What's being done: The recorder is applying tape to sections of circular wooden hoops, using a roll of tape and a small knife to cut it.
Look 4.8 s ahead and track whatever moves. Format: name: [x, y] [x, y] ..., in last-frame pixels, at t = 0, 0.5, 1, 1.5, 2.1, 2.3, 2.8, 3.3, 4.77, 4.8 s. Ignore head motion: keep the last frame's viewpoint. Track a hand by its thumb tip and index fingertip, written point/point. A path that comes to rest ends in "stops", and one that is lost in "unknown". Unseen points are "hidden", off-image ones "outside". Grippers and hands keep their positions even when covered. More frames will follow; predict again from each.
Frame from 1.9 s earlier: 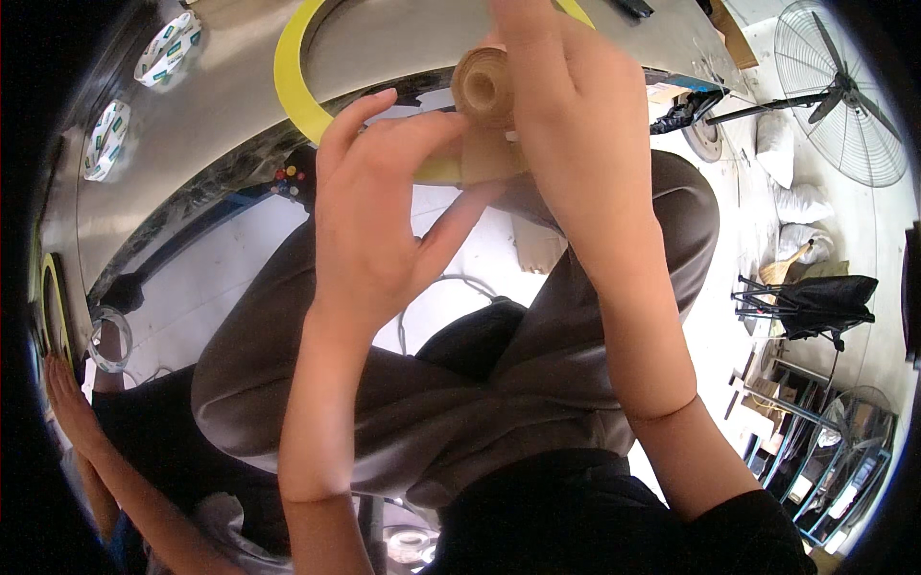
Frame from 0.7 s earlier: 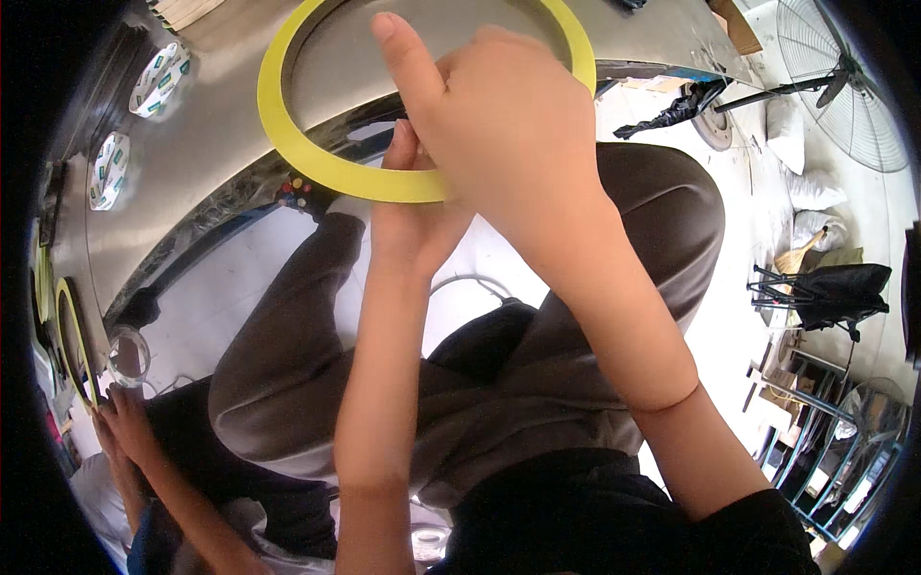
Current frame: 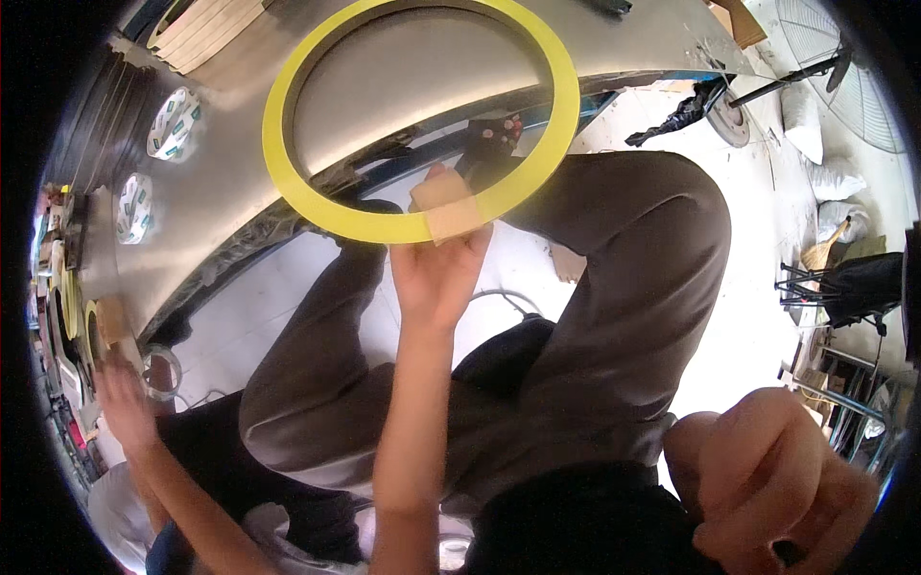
roll of brown paper tape: [442, 194] [455, 254] [457, 251] [455, 252] [453, 254] [474, 268] [497, 278] [570, 295] [530, 168] [516, 162]
left hand: [392, 222]/[433, 170] [415, 272]/[450, 235] [451, 279]/[430, 250] [504, 212]/[484, 178] [421, 238]/[430, 196] [419, 230]/[424, 191] [433, 224]/[439, 184] [443, 223]/[446, 187] [456, 229]/[448, 208] [454, 228]/[447, 208]
right hand: outside/[756, 567] [445, 284]/[483, 239] [454, 287]/[464, 247] [451, 290]/[465, 238] [448, 294]/[450, 261] [465, 299]/[456, 261] [485, 303]/[503, 234] [546, 306]/[557, 245] [480, 125]/[499, 118] [469, 120]/[491, 117]

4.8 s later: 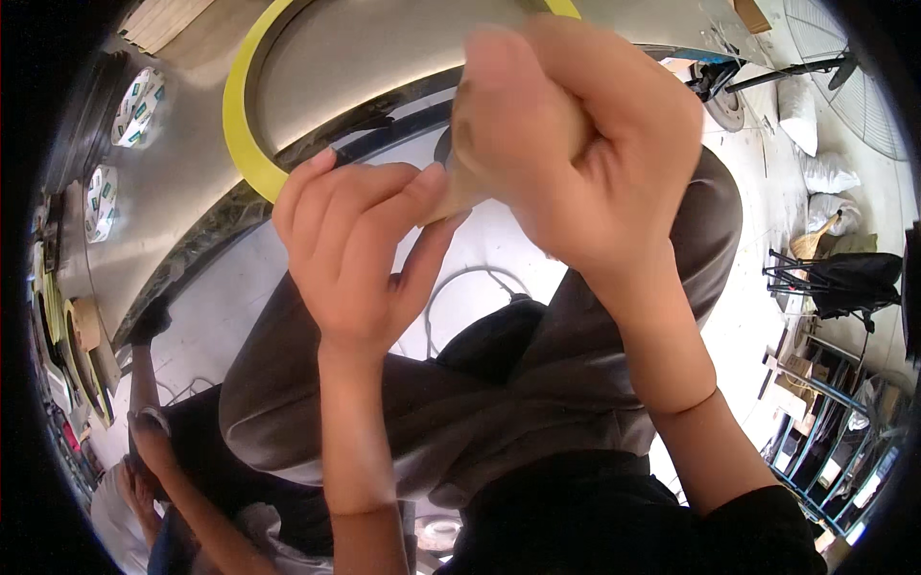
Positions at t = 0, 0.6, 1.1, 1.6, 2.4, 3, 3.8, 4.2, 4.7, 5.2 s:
roll of brown paper tape: [521, 132] [408, 138] [420, 134] [466, 218] [480, 218] [527, 280] [591, 249] [519, 140] [436, 132] [434, 138]
left hand: [441, 209]/[433, 186] [397, 271]/[378, 253] [367, 133]/[426, 87] [411, 233]/[444, 177] [411, 195]/[430, 142] [396, 198]/[421, 142] [441, 204]/[439, 151] [445, 215]/[432, 181] [430, 218]/[422, 177] [394, 210]/[433, 181]
right hand: [463, 78]/[489, 78] [384, 85]/[434, 95] [442, 70]/[447, 50] [451, 247]/[501, 201] [465, 249]/[470, 208] [509, 297]/[516, 250] [564, 201]/[561, 174] [469, 78]/[497, 97] [434, 74]/[464, 58] [454, 81]/[471, 70]

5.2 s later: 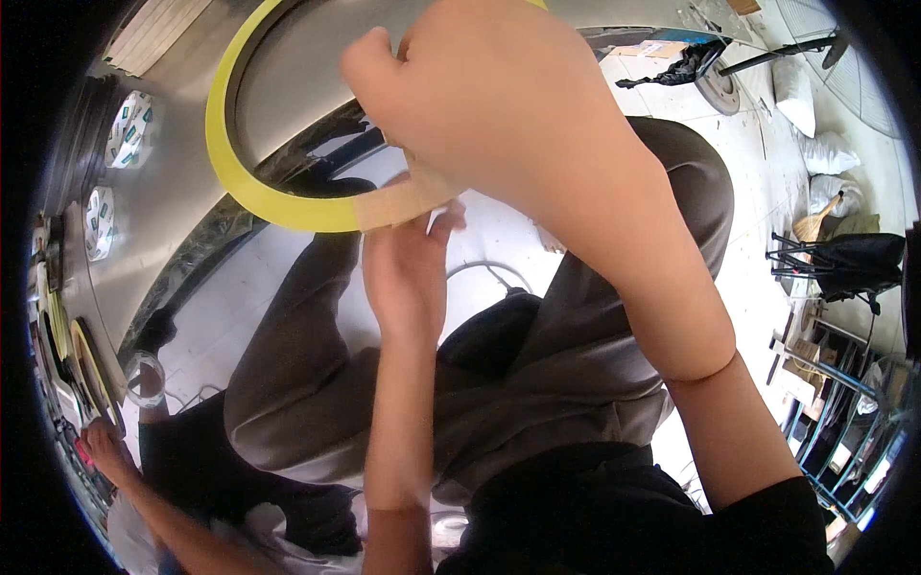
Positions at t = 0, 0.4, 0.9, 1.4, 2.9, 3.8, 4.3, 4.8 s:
yellow wooden hoop: [381, 92] [381, 92] [381, 92] [381, 92] [374, 85] [359, 101] [355, 104] [368, 99]
roll of brown paper tape: [403, 139] [405, 135] [458, 204] [469, 215] [485, 254] [547, 261] [406, 151] [418, 143]
left hand: [376, 210]/[413, 180] [348, 142]/[408, 85] [418, 214]/[450, 171] [406, 264]/[405, 219] [424, 204]/[403, 168] [419, 218]/[405, 184] [425, 219]/[402, 202] [372, 182]/[420, 142]
right hand: [418, 82]/[435, 70] [402, 63]/[430, 69] [449, 237]/[502, 194] [458, 235]/[465, 196] [470, 282]/[452, 235] [504, 206]/[500, 191] [380, 88]/[397, 78] [377, 79]/[393, 78]

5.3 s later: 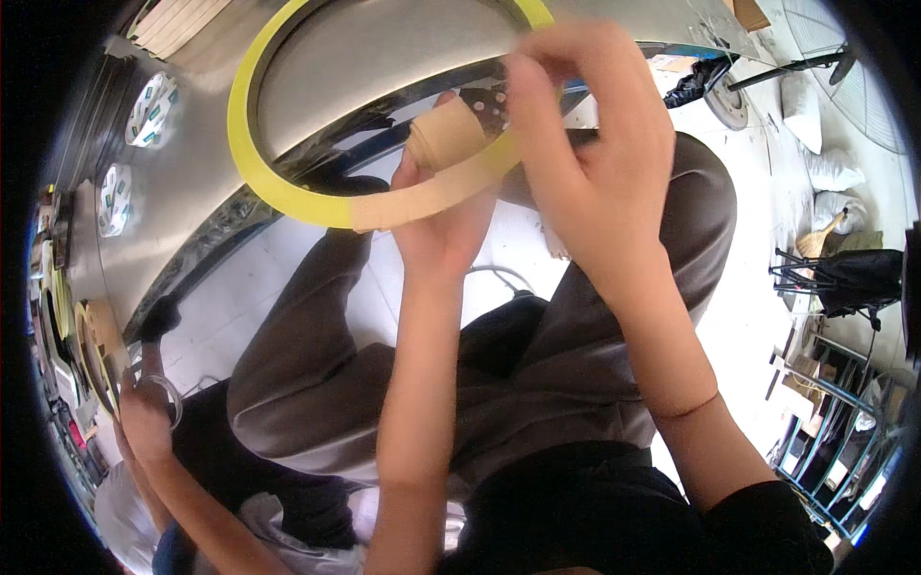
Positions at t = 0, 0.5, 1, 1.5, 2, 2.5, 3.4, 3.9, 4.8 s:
roll of brown paper tape: [446, 135] [478, 217] [504, 228] [545, 241] [529, 235] [461, 138] [453, 151] [438, 115] [433, 117]
left hand: [392, 161]/[438, 106] [429, 245]/[468, 206] [448, 205]/[464, 146] [427, 212]/[427, 163] [446, 210]/[429, 171] [458, 206]/[430, 178] unknown
right hand: [500, 88]/[520, 85] [459, 249]/[494, 201] [485, 255]/[500, 216] [511, 225]/[521, 188] [574, 202]/[519, 149] [416, 71]/[467, 109] [446, 80]/[461, 109] [414, 29]/[463, 105] [407, 73]/[444, 83]

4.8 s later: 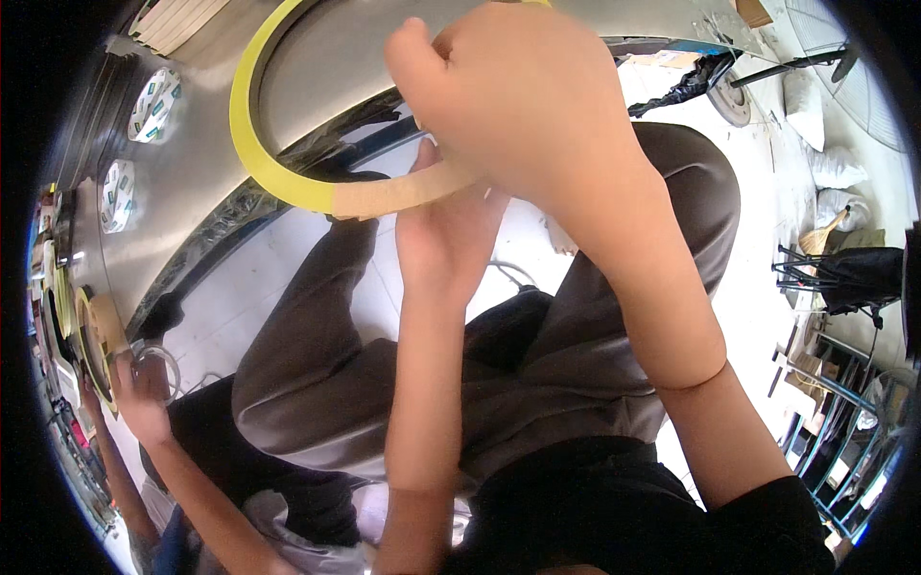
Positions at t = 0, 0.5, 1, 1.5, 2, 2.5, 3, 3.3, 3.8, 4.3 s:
roll of brown paper tape: [451, 109] [448, 110] [486, 194] [510, 207] [532, 270] [565, 270] [552, 200] [491, 110] [473, 124] [461, 133]
left hand: [410, 159]/[452, 125] [387, 122]/[446, 74] [437, 211]/[478, 169] [482, 209]/[478, 158] [435, 187]/[432, 145] [435, 198]/[439, 146] [424, 186]/[445, 153] [450, 195]/[440, 167] [433, 197]/[444, 159] [408, 154]/[454, 95]
right hand: [428, 64]/[463, 76] [459, 46]/[473, 52] [469, 231]/[522, 175] [490, 240]/[501, 205] [507, 286]/[509, 241] [523, 255]/[536, 216] [499, 190]/[506, 147] [432, 75]/[473, 75] [416, 70]/[438, 75] [534, 81]/[540, 63]

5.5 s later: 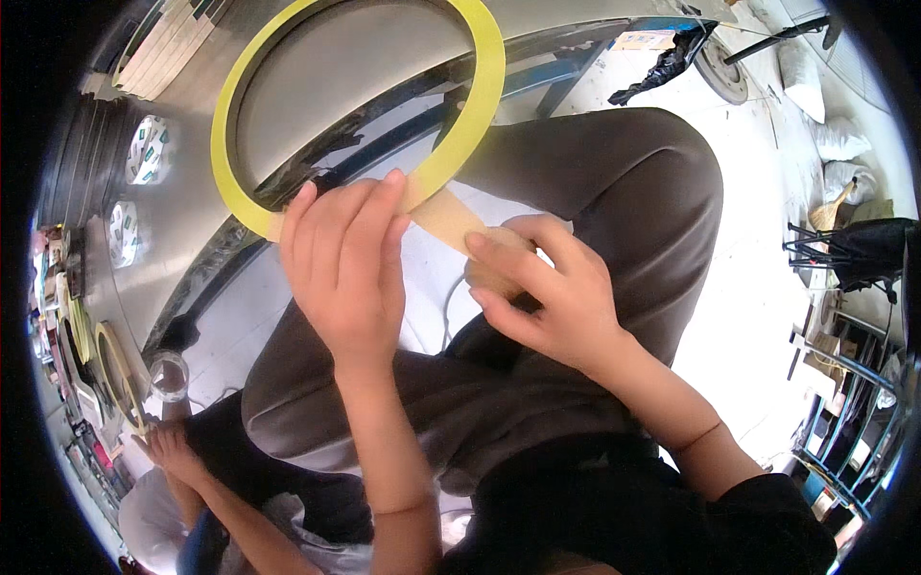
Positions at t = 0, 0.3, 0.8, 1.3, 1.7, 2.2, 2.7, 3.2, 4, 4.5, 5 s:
roll of brown paper tape: [498, 266] [493, 248] [489, 240] [384, 144] [377, 155] [416, 155] [465, 215] [468, 210] [487, 218] [437, 151] [395, 106]
left hand: [398, 207]/[391, 172] [394, 221]/[382, 185] [416, 212]/[396, 189] [401, 234]/[384, 232] [361, 171]/[400, 130] [378, 182]/[417, 129] [421, 248]/[454, 202] [403, 212]/[398, 161] [394, 205]/[389, 169] [415, 185]/[397, 177] [425, 183]/[371, 172]
right hand: [479, 287]/[479, 242] [465, 249]/[461, 198] [451, 198]/[447, 175] [372, 115]/[416, 119] [348, 92]/[417, 107] [490, 152]/[511, 127] [448, 247]/[479, 198] [464, 242]/[463, 209] [467, 248]/[457, 197] [406, 159]/[393, 122] [321, 125]/[386, 104]

